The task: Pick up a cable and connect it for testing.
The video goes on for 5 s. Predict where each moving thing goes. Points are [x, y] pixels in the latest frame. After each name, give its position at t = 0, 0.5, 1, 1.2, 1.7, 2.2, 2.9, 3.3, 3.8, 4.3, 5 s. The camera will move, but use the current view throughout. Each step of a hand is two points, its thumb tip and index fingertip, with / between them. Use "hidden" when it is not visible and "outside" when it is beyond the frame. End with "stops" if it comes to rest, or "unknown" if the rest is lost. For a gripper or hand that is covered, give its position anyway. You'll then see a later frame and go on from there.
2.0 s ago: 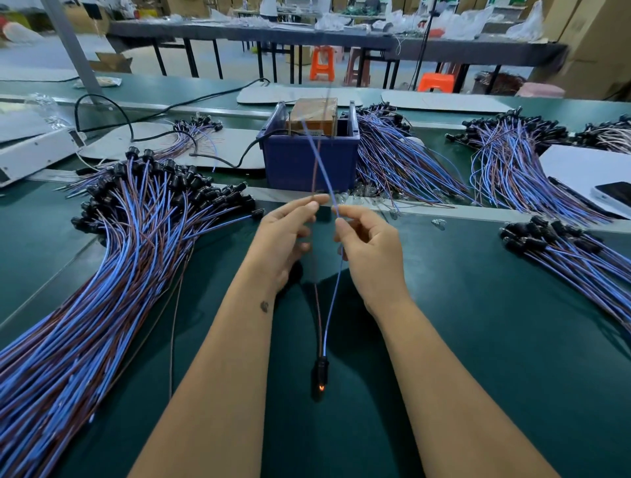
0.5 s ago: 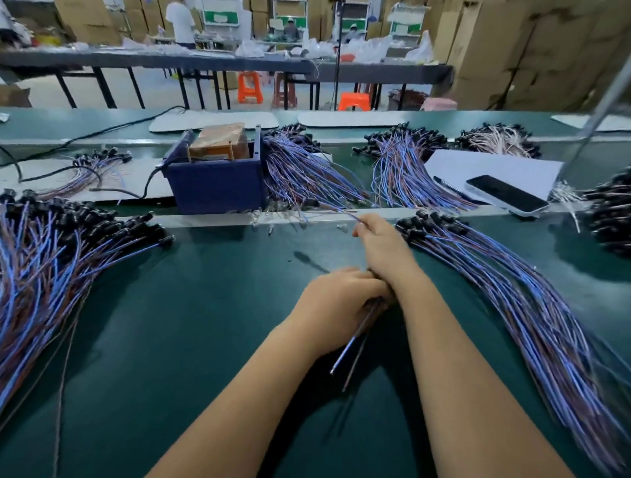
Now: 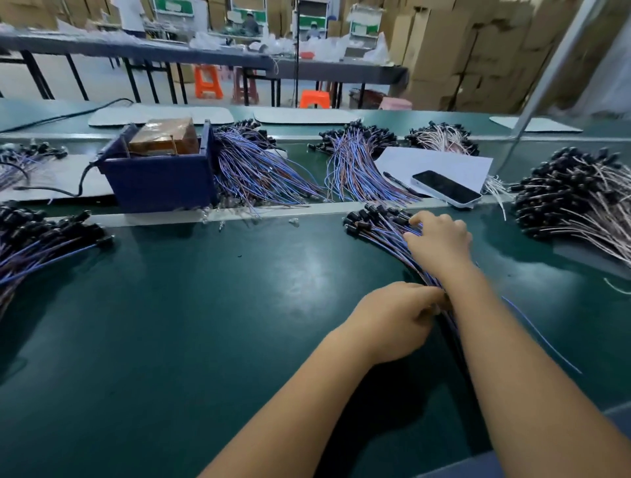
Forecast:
blue and brown cable with bulb socket: [35, 267] [35, 267] [15, 280] [13, 260] [145, 225] [170, 222] [171, 251] [174, 260] [180, 260] [140, 291] [131, 291]
left hand: [418, 312]/[443, 310] [208, 242]/[224, 242] [104, 261]/[101, 256] [104, 234]/[104, 232] [204, 238]/[196, 273] [137, 231]/[161, 245] [174, 233]/[189, 237] [171, 235]/[186, 241] [172, 236]/[186, 243] [147, 237]/[164, 244] [116, 235]/[135, 246]
right hand: [411, 231]/[412, 221] [217, 226]/[209, 232] [163, 257]/[149, 264] [160, 255]/[146, 264] [198, 219]/[170, 230] [187, 227]/[162, 237] [174, 242]/[174, 243] [174, 245]/[166, 246] [180, 243]/[173, 245] [206, 230]/[199, 231] [209, 229]/[203, 232]

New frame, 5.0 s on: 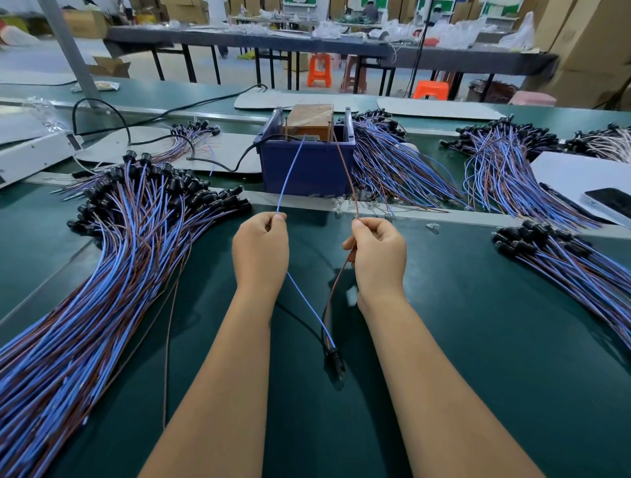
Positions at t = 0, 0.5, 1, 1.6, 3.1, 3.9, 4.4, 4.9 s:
left hand: [274, 215]/[286, 228] [267, 218]/[276, 222] [263, 218]/[272, 221] [264, 218]/[273, 222] [255, 212]/[265, 216] [274, 211]/[281, 227] [278, 208]/[292, 220] [280, 208]/[295, 208]

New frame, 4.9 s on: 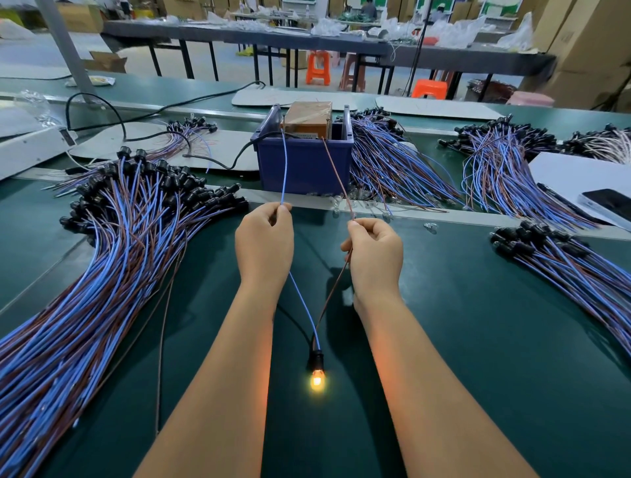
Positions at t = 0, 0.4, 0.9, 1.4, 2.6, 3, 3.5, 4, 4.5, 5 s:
blue and brown cable with bulb socket: [291, 273] [291, 272] [291, 271] [314, 264] outside hidden hidden hidden hidden hidden
blue and brown cable with bulb socket: hidden hidden hidden hidden hidden hidden hidden hidden [173, 241] [194, 218]
left hand: [277, 207]/[292, 207] [277, 208]/[292, 207] [276, 207]/[294, 208] [323, 210]/[338, 218] [586, 378]/outside [451, 289]/[470, 285] [285, 236]/[286, 232] [221, 234]/[205, 229] [200, 224]/[199, 216] [231, 202]/[235, 186]
right hand: [353, 224]/[348, 226] [360, 224]/[354, 226] [365, 225]/[359, 225] [321, 226]/[315, 232] [551, 240]/[555, 259] [506, 239]/[529, 229] [329, 242]/[320, 236] [327, 241]/[315, 243] [326, 239]/[314, 242] [321, 236]/[307, 237]

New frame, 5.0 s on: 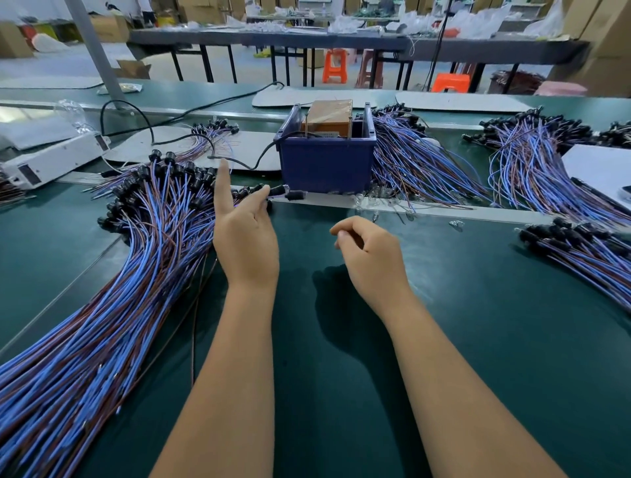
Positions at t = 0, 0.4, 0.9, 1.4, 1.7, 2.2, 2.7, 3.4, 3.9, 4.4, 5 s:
blue and brown cable with bulb socket: [222, 217] [259, 220] [293, 229] [393, 261] [365, 261] [366, 259] [370, 255] [376, 252] [376, 249] [371, 251] [368, 253]
blue and brown cable with bulb socket: [217, 225] [242, 224] [243, 266] [216, 247] stops
left hand: [257, 202]/[260, 186] [288, 208]/[298, 199] [359, 208]/[386, 236] [363, 230]/[386, 258] [329, 211]/[336, 216] [323, 211]/[328, 212] [305, 210]/[318, 212] [303, 228]/[316, 204] [299, 218]/[302, 197] [290, 212]/[293, 193] [285, 214]/[288, 192]
right hand: [345, 234]/[331, 235] [331, 226]/[325, 211] [338, 206]/[312, 223] [381, 212]/[374, 213] [348, 224]/[341, 224] [367, 219]/[362, 223] [372, 219]/[367, 222] [383, 224]/[373, 212] [382, 220]/[375, 210] [378, 219]/[371, 211] [373, 223]/[364, 212]

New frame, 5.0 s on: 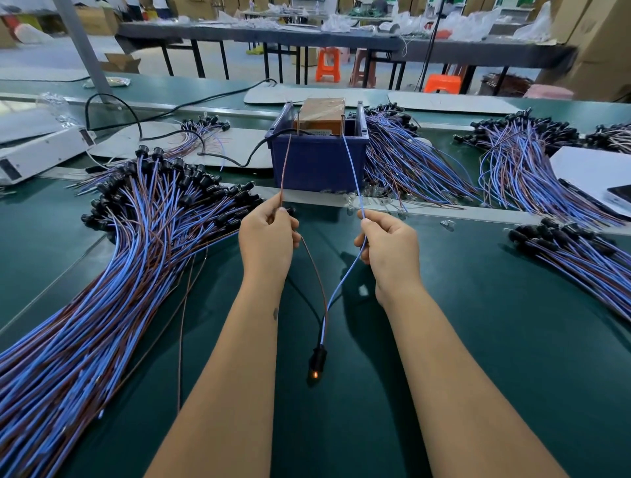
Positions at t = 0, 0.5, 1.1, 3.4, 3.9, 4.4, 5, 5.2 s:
blue and brown cable with bulb socket: [360, 252] [360, 252] [359, 253] outside outside hidden hidden hidden
blue and brown cable with bulb socket: [203, 246] [203, 246] [203, 246] [203, 246] [203, 246] [207, 251] [254, 214] [265, 234]
left hand: [277, 213]/[280, 190] [284, 210]/[286, 190] [287, 212]/[291, 193] [576, 395]/[611, 409] [336, 237]/[354, 238] [263, 233]/[265, 233] [289, 214]/[309, 208] [304, 226]/[315, 233]
right hand: [365, 222]/[356, 211] [363, 223]/[353, 211] [364, 222]/[357, 211] [620, 300]/[628, 290] [376, 235]/[358, 220] [343, 241]/[327, 238] [380, 217]/[374, 219] [370, 212]/[340, 229]

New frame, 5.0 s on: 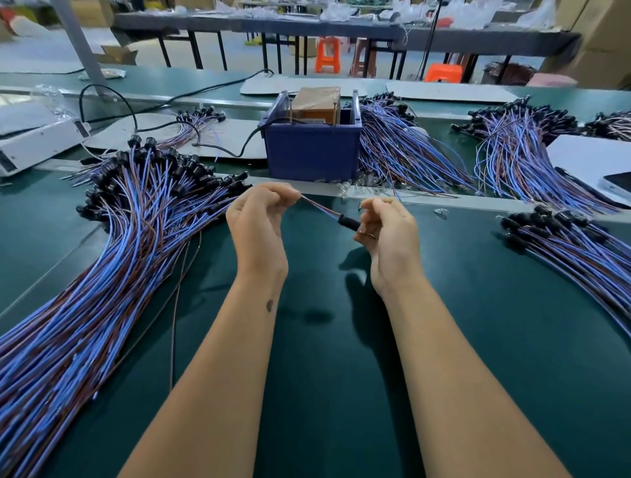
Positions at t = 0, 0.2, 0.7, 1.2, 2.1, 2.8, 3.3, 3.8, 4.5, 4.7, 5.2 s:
blue and brown cable with bulb socket: [242, 200] [253, 220] [360, 243] [326, 243] [302, 251] [294, 246] [291, 242] stops
left hand: [279, 201]/[298, 194] [294, 213]/[304, 219] [333, 234]/[343, 240] [320, 209]/[333, 211] [292, 202]/[310, 201] [280, 203]/[297, 200] [276, 201]/[293, 197] stops
right hand: [372, 205]/[365, 206] [361, 199]/[332, 217] [343, 215]/[344, 205] [317, 233]/[317, 222] [357, 221]/[349, 214] [349, 208]/[344, 204] [344, 211]/[338, 207] [347, 211]/[340, 207] [362, 208]/[356, 206] stops

